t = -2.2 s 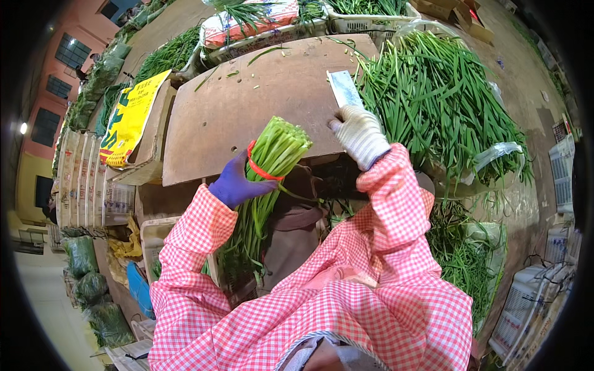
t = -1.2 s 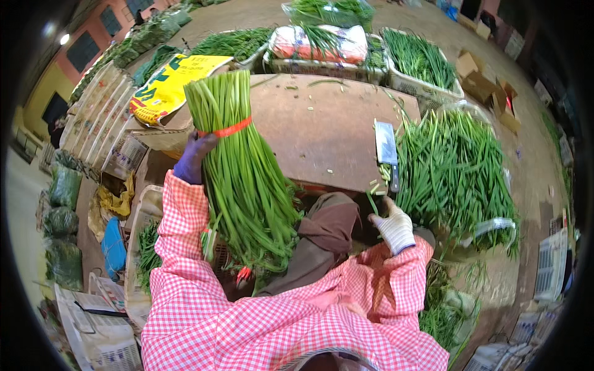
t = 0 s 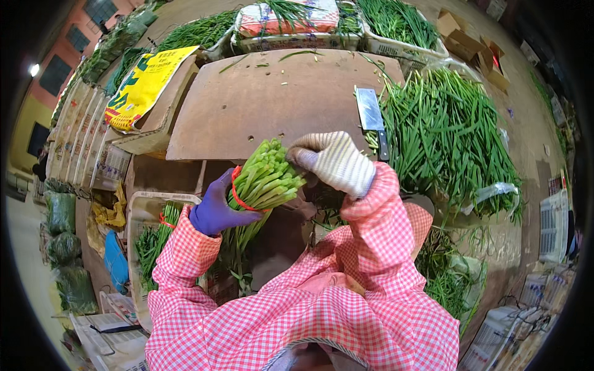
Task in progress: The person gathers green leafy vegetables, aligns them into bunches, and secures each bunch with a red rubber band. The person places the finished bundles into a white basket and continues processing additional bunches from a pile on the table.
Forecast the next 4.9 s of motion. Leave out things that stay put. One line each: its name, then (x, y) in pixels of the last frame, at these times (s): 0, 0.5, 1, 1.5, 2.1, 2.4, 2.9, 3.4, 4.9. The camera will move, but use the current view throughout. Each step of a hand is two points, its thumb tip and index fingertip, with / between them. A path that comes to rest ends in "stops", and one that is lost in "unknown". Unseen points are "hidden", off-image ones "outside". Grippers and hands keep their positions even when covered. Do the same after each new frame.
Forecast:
bunch of green chives tied with a red band: (249, 199) (257, 209) (259, 209) (267, 206) (263, 210) (267, 206) (262, 210) (157, 227) (162, 248)
left hand: (261, 218)/(255, 173) (273, 220)/(268, 182) (273, 225)/(266, 186) (278, 223)/(272, 183) (276, 228)/(274, 187) (281, 225)/(278, 185) (282, 221)/(268, 178) (140, 240)/(122, 206) (172, 223)/(156, 218)
right hand: (298, 155)/(295, 154) (310, 179)/(311, 169) (345, 174)/(349, 169) (311, 193)/(314, 183) (318, 199)/(316, 192) (320, 194)/(317, 189) (353, 174)/(355, 178) (325, 159)/(331, 162) (335, 198)/(338, 198)

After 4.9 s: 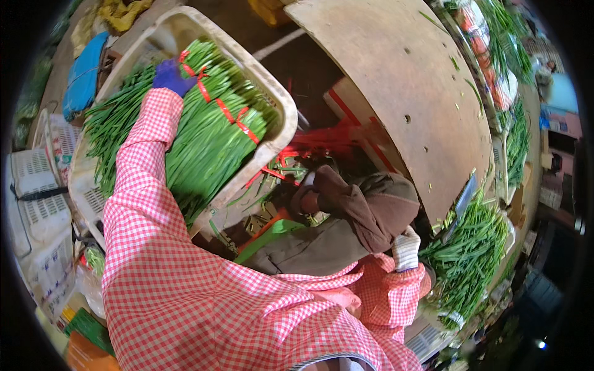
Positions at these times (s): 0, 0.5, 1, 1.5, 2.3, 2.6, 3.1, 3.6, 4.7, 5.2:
bunch of green chives tied with a red band: (153, 97) (148, 94) (138, 97) stops
red tie strip: hidden hidden hidden (265, 183) (413, 137) (415, 115) (455, 138) stops
loose bunch of green chives: hidden hidden hidden hidden hidden hidden (467, 242) (467, 242) (452, 221) (442, 213)
left hand: (195, 77)/(178, 57) (195, 71)/(181, 46) (265, 180)/(267, 183) (259, 173)/(254, 173) (435, 96)/(443, 100) (435, 94)/(450, 86) (437, 223)/(447, 229) (442, 210)/(455, 218) (470, 192)/(471, 190) (467, 183)/(468, 179)
right hand: (394, 228)/(394, 228) (398, 235)/(398, 236) (389, 247)/(388, 248) (382, 244)/(381, 246) (454, 241)/(458, 237) (465, 237)/(468, 234) (474, 240)/(476, 238) (475, 274)/(488, 275) (437, 244)/(453, 235) (484, 212)/(487, 209)

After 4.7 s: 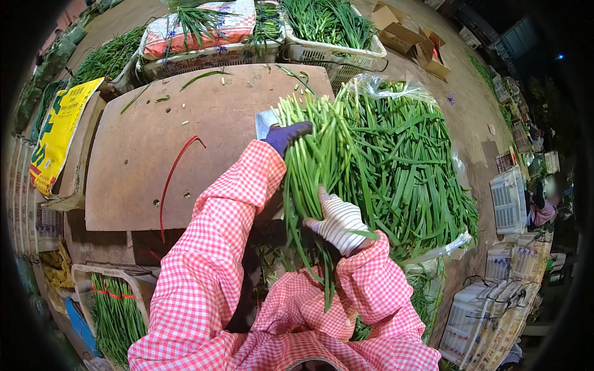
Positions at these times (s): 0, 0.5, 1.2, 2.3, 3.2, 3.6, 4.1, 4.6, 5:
loose bunch of green chives: (320, 172) (304, 182) (292, 192) (162, 213) (371, 180) (339, 209) (256, 199) (180, 150) (241, 111)
left hand: (300, 131)/(306, 124) (281, 134)/(285, 127) (260, 134)/(267, 128) (100, 160)/(122, 123) (321, 362)/(325, 328) (241, 263)/(315, 203) (157, 177)/(173, 156) (153, 139)/(172, 115) (257, 127)/(254, 77)
right hand: (311, 222)/(324, 188) (329, 122)/(334, 112) (316, 158)/(328, 154) (299, 151)/(308, 117) (362, 212)/(375, 170) (365, 245)/(394, 178) (269, 243)/(291, 197) (335, 204)/(362, 153) (217, 149)/(222, 104)

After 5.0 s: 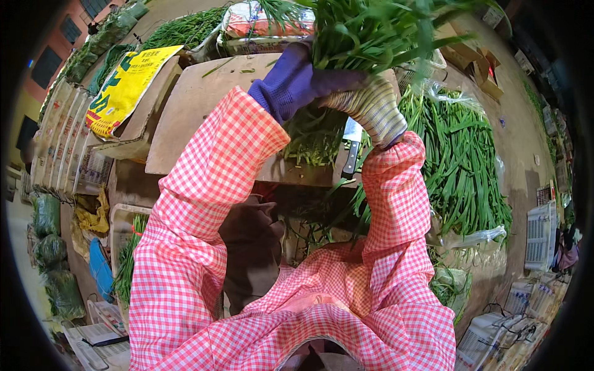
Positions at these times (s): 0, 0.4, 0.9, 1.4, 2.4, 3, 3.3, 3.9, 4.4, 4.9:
loose bunch of green chives: (339, 79) (322, 76) (186, 238) (197, 259) (203, 266) (200, 258) (200, 256) (206, 256) (207, 258) (218, 257)
handful of chive leaf scraps: hidden hidden hidden (340, 212) (304, 198) (254, 188) (256, 184) (332, 196) (299, 203) (302, 211)
left hand: (363, 83)/(360, 54) (358, 70)/(345, 51) (162, 223)/(169, 212) (167, 259)/(169, 252) (161, 266)/(165, 267) (155, 248)/(157, 256) (157, 245)/(159, 252) (158, 248)/(159, 257) (163, 244)/(163, 253) (166, 240)/(168, 242)
right hand: (315, 104)/(322, 73) (307, 101)/(318, 73) (283, 242)/(285, 211) (358, 208)/(355, 205) (311, 218)/(311, 211) (249, 207)/(260, 198) (250, 203)/(258, 199) (323, 217)/(325, 217) (289, 217)/(293, 213) (278, 234)/(278, 225)

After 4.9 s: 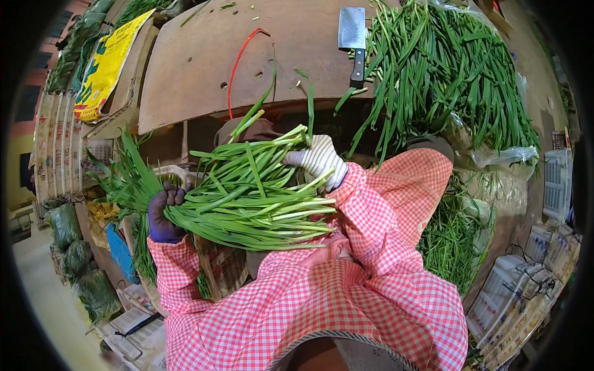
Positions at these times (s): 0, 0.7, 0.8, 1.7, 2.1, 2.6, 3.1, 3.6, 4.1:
loose bunch of green chives: (223, 199) (224, 197) (226, 197) (215, 198) (224, 191) (228, 193) (228, 188) (230, 162) (234, 159)
handful of chive leaf scraps: (309, 128) (350, 142) (337, 131) (365, 138) (308, 149) (326, 138) (339, 148) (384, 137) (317, 145)
left hand: (163, 194)/(166, 195) (164, 199)/(169, 187) (163, 197)/(169, 186) (162, 219)/(158, 200) (167, 195)/(173, 186) (176, 198)/(177, 192) (176, 202)/(179, 194) (170, 179)/(174, 169) (178, 180)/(186, 167)
right hand: (285, 158)/(284, 148) (349, 152)/(347, 147) (314, 144)/(316, 136) (357, 127)/(356, 127) (296, 177)/(291, 168) (314, 156)/(317, 152) (333, 172)/(338, 148) (373, 145)/(374, 133) (307, 156)/(305, 140)

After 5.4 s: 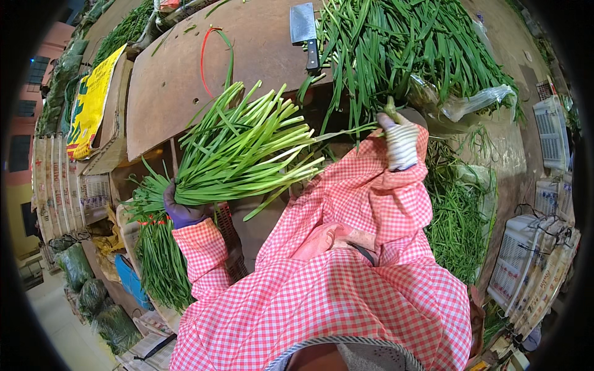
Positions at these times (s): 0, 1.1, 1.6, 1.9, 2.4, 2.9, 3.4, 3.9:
handful of chive leaf scraps: (379, 121) hidden (460, 173) hidden hidden hidden hidden hidden
right hand: (375, 115)/(373, 111) (286, 154)/(280, 150) (454, 181)/(459, 175) (395, 182)/(402, 171) (325, 176)/(322, 172) (305, 158)/(299, 161) (301, 158)/(302, 154) (317, 136)/(317, 143)

